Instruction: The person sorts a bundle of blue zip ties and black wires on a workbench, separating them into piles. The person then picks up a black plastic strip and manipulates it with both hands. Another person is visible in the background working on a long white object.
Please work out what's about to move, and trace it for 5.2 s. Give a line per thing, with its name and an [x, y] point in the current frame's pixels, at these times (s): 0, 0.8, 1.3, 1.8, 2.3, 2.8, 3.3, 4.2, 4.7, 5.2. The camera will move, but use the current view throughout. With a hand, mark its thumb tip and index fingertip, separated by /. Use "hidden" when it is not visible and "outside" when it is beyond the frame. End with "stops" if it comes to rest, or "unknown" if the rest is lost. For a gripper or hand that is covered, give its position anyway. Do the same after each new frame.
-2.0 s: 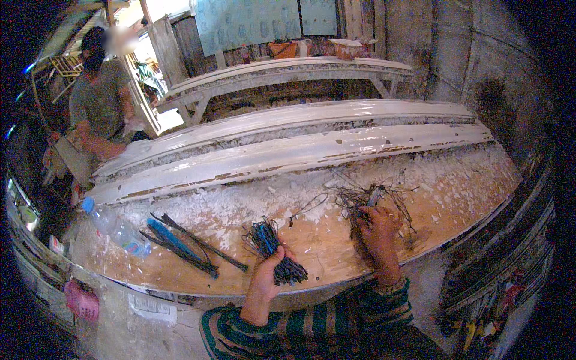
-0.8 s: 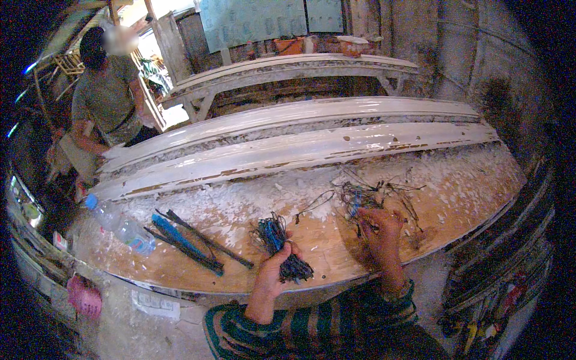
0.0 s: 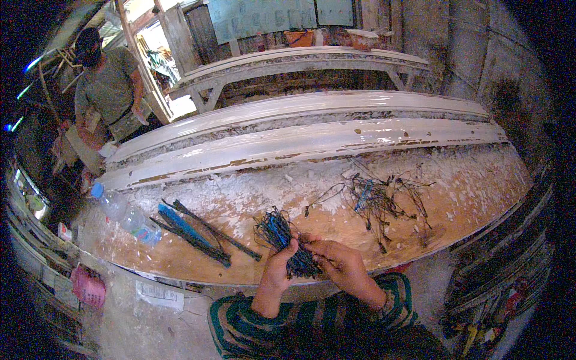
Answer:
blue cord loop: [365, 193] [365, 193] [365, 193] [352, 198] [343, 219] [349, 210] [361, 202] [317, 219] [294, 242] [287, 239]
black cord loop: hidden hidden hidden [334, 212] [305, 242] hidden hidden hidden hidden hidden
black cord loop: hidden hidden hidden hidden hidden hidden [359, 208] [340, 216] [327, 246] [328, 251]
left hand: [294, 241]/[297, 237] [289, 237]/[292, 233] [287, 234]/[291, 231] [293, 238]/[294, 232] [303, 242]/[297, 234] [297, 238]/[296, 234] [294, 238]/[294, 234] [291, 237]/[300, 235] [282, 233]/[290, 231] [286, 236]/[290, 229]
right hand: [316, 258]/[310, 245] [349, 233]/[347, 227] [360, 226]/[359, 215] [360, 224]/[356, 215] [315, 256]/[309, 245] [351, 229]/[347, 219] [380, 208]/[379, 199] [371, 223]/[368, 216] [349, 237]/[341, 234] [350, 244]/[344, 241]

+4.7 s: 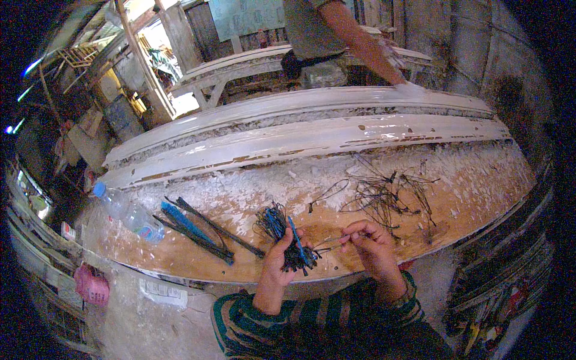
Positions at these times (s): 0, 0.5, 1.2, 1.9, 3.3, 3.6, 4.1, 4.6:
bundle of black and blue cord loops: [287, 239] [284, 237] [300, 243] [319, 255] [292, 242] [294, 245] [308, 254] [327, 263]
blue cord loop: [298, 239] [290, 236] [317, 249] [323, 269] hidden hidden hidden hidden
black cord loop: [330, 243] [332, 248] [351, 254] [339, 246] hidden hidden hidden hidden
black cord loop: hidden hidden hidden hidden [387, 217] [351, 231] [343, 257] [343, 253]
left hand: [286, 230]/[294, 228] [289, 233]/[293, 226] [316, 248]/[315, 240] [335, 269]/[334, 246] [298, 236]/[299, 231] [300, 243]/[304, 236] [318, 256]/[326, 251] [340, 274]/[346, 265]
right hand: [353, 234]/[345, 231] [354, 241]/[347, 239] [365, 231]/[363, 222] [341, 242]/[347, 239] [394, 206]/[396, 204] [370, 240]/[372, 237] [355, 252]/[357, 247] [349, 246]/[348, 245]

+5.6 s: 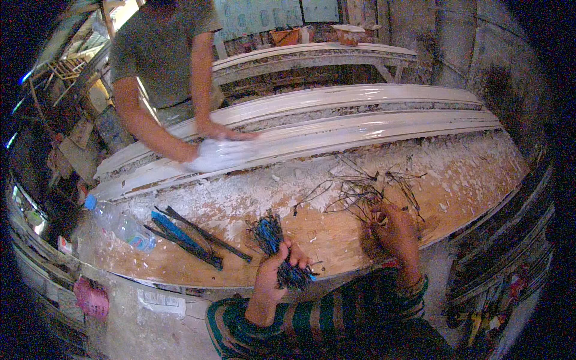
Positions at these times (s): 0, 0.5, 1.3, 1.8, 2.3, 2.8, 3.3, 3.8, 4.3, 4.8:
black cord loop: [371, 212] [367, 214] [318, 238] [301, 242] [299, 237] [312, 244] [317, 232] [311, 227] [304, 236] [308, 252]
left hand: [282, 245]/[291, 245] [277, 237]/[286, 237] [296, 243]/[295, 239] [299, 245]/[296, 240] [300, 244]/[293, 238] [298, 243]/[292, 238] [299, 248]/[302, 234] [285, 242]/[299, 241] [289, 245]/[303, 242] [287, 252]/[298, 251]
right hand: [378, 225]/[377, 213] [377, 216]/[379, 203] [332, 246]/[330, 235] [315, 260]/[312, 250] [318, 258]/[316, 250] [330, 253]/[330, 250] [331, 243]/[328, 239] [326, 247]/[322, 228] [324, 261]/[311, 239] [326, 261]/[315, 250]

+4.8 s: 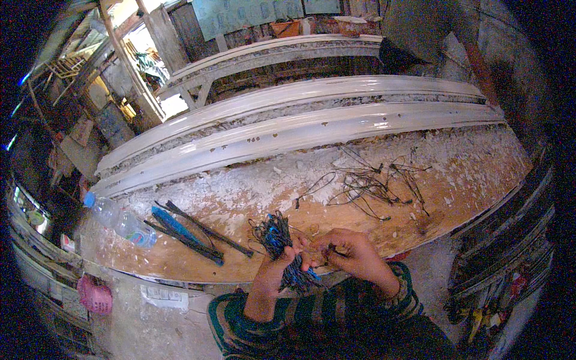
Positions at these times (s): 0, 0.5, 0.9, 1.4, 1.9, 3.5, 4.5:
bundle of black and blue cord loops: [285, 252] [284, 252] [278, 248] [284, 246] [304, 260] [321, 242] [318, 238]
left hand: [289, 247]/[300, 246] [297, 249]/[297, 247] [291, 240]/[292, 238] [301, 242]/[300, 244] [300, 269]/[311, 256] [309, 255]/[311, 223] [307, 249]/[303, 223]
right hand: [329, 256]/[318, 245] [329, 263]/[316, 252] [331, 251]/[328, 245] [313, 282]/[303, 281] [309, 309]/[296, 304] [327, 256]/[319, 258] [320, 250]/[322, 251]

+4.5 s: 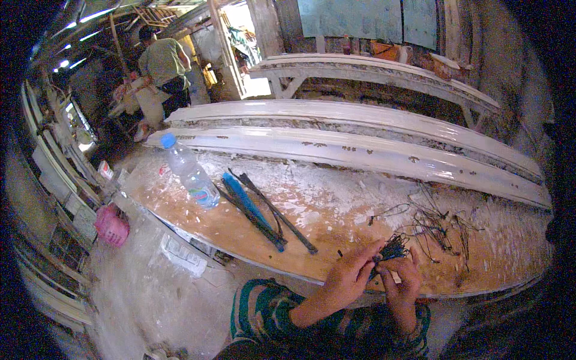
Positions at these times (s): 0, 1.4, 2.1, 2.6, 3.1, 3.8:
bundle of black and blue cord loops: [384, 256] [373, 269] [379, 273] [378, 276] [378, 279] [374, 275]
left hand: [370, 264]/[378, 239] [369, 269]/[381, 241] [370, 271]/[383, 255] [369, 273]/[382, 262] [360, 276]/[378, 264] [359, 274]/[371, 265]
right hand: [380, 268]/[383, 269] [372, 276]/[381, 274] [373, 278]/[379, 266] stops

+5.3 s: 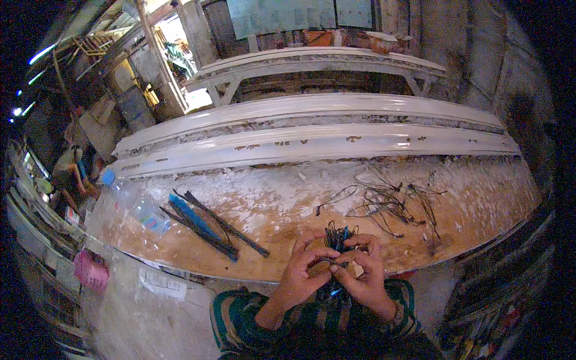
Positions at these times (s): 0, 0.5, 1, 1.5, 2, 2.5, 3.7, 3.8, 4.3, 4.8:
bundle of black and blue cord loops: [336, 263] [343, 265] [336, 268] [343, 267] [348, 276] [463, 210] [467, 220] stops
black plastic strip: hidden hidden hidden hidden hidden hidden [204, 219] [211, 200] [278, 151] [314, 166]
left hand: [333, 270]/[335, 254] [341, 274]/[340, 264] [339, 273]/[337, 263] [347, 283]/[345, 267] [347, 288]/[350, 266] [244, 239]/[238, 224] [220, 235]/[209, 214] [225, 236]/[210, 215] [289, 237]/[282, 212] [294, 177]/[299, 172]
right hand: [332, 271]/[338, 262] [334, 276]/[338, 268] [331, 278]/[336, 271] [336, 283]/[339, 276] [344, 287]/[343, 281] [476, 213]/[477, 214] [328, 251]/[330, 244] [290, 259]/[290, 250] [282, 206]/[283, 197] [297, 207]/[300, 200]

